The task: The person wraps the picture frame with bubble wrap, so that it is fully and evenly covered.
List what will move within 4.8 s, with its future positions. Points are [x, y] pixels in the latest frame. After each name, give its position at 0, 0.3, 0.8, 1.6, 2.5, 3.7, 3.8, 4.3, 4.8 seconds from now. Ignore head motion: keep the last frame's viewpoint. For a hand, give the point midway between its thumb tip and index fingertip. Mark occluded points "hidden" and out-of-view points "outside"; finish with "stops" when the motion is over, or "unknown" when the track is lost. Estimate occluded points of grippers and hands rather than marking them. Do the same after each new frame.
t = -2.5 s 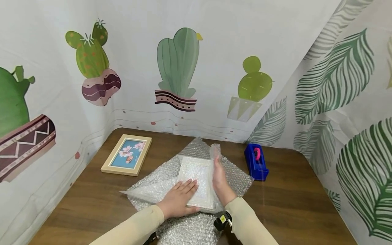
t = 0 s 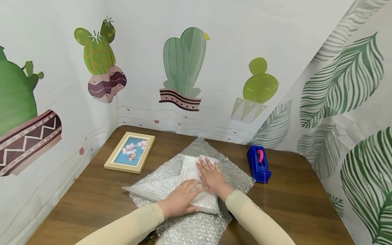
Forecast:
left hand: [203, 200] [217, 210] [215, 217] [209, 197] [209, 198] [209, 199] [210, 199] [209, 198] [205, 204]
right hand: [198, 169] [198, 169] [198, 169] [198, 170] [208, 159] [206, 160] [206, 160] [205, 164] [199, 168]

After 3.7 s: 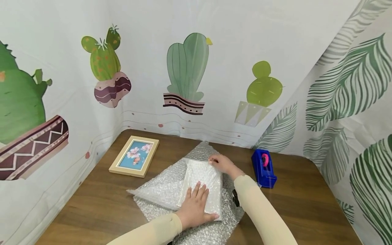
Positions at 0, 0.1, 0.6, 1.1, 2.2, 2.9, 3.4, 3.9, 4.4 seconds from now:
clear bubble wrap sheet: [192, 189] [191, 189] [192, 189] [192, 189] [191, 190] [191, 187] [202, 188] stops
left hand: [213, 203] [214, 204] [213, 203] [209, 208] [172, 207] [169, 190] [194, 192] [197, 203] [207, 203]
right hand: [210, 163] [210, 163] [209, 168] [203, 171] unknown

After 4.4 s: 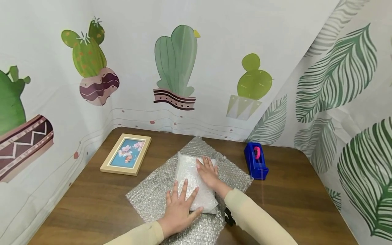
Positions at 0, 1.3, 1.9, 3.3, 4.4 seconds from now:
piece of clear tape: hidden hidden hidden [261, 173] [186, 179]

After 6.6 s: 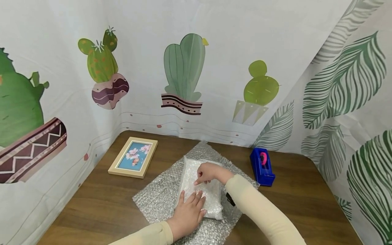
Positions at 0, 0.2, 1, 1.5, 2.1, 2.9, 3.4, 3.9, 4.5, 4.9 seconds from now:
right hand: [199, 184] [204, 182] [214, 172] [210, 173] [214, 171] [213, 170] [216, 166] [217, 166] [217, 193] [218, 195]

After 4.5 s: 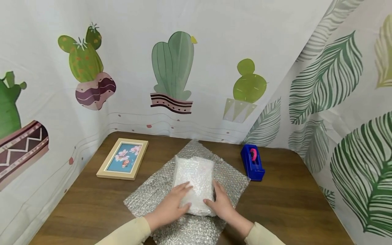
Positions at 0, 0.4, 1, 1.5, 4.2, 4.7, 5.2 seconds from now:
pale picture frame: [193, 186] [192, 186] [193, 186] [193, 186] [289, 190] stops
clear bubble wrap sheet: [193, 186] [192, 186] [193, 186] [193, 186] [289, 190] stops
left hand: [191, 196] [169, 189] [174, 196] [174, 196] [282, 219] [275, 218] [199, 196]

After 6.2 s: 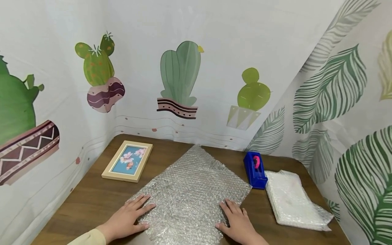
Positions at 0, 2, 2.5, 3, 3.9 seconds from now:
wooden frame with blue floral picture: [128, 161] [128, 161] [127, 161] [129, 161] [178, 172]
left hand: [154, 217] [100, 167] [105, 171] [107, 172] [157, 189]
right hand: [218, 215] [137, 176] [138, 175] [144, 172] [196, 183]

